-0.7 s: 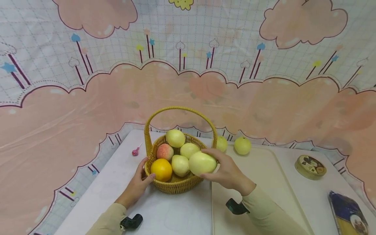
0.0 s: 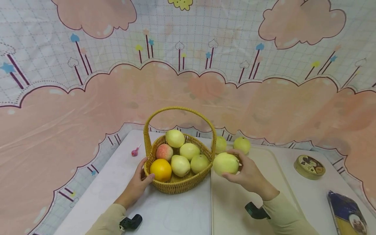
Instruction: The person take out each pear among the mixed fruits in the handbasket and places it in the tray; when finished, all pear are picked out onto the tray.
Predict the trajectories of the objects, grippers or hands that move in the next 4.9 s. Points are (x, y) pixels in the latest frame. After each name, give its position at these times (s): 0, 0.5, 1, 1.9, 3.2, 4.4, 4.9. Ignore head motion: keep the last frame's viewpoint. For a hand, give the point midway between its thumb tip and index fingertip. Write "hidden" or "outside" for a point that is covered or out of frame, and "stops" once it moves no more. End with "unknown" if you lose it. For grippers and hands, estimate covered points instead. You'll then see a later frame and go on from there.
pale yellow-green pear: (226, 164) (233, 160) (233, 158) (226, 159) (221, 159) stops
right hand: (220, 163) (229, 157) (230, 154) (222, 154) stops

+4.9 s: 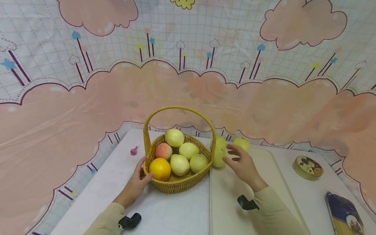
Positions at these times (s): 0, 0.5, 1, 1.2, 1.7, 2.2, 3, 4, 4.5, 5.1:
right hand: (220, 151) (199, 155) (183, 154) (180, 155) (175, 156) (172, 156) (170, 160) (167, 167) (169, 173) (167, 171)

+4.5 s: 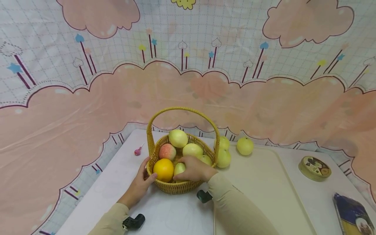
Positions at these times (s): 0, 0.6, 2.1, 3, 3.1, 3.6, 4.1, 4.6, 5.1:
pale yellow-green pear: (182, 172) (182, 172) (217, 168) (248, 169) (249, 168) (252, 165) stops
right hand: (172, 174) (170, 172) (207, 163) (238, 161) (240, 160) (244, 155) (243, 154) (246, 155) (248, 159)

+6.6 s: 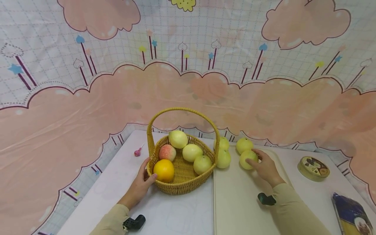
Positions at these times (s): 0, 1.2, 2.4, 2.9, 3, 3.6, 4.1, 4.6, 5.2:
yellow-green pear: (203, 165) (203, 165) (203, 165) (203, 165) (203, 165) (199, 167) (194, 168) (190, 169) (190, 170)
right hand: (245, 154) (234, 161) (192, 161) (190, 158) (189, 157) (188, 156) (187, 159) (185, 163) (183, 166)

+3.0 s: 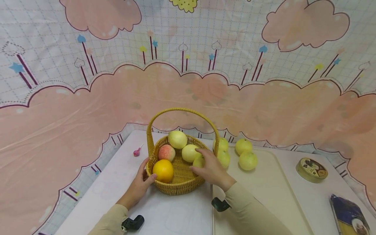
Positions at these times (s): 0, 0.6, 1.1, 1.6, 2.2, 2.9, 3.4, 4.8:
yellow-green pear: (201, 165) (198, 167) (193, 168) (190, 169) (189, 170) (188, 168) (193, 164) (230, 172)
right hand: (189, 158) (188, 156) (186, 159) (184, 163) (182, 166) (182, 164) (187, 160) (225, 169)

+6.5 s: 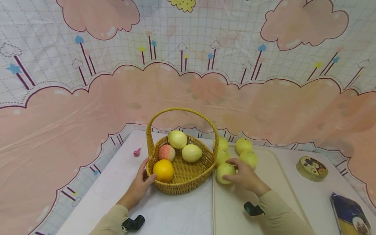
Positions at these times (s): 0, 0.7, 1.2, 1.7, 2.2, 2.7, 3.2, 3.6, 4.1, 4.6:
right hand: (221, 169) (219, 169) (221, 169) (222, 168) (218, 169) (204, 166) (190, 160) (184, 154) (183, 150) (183, 149)

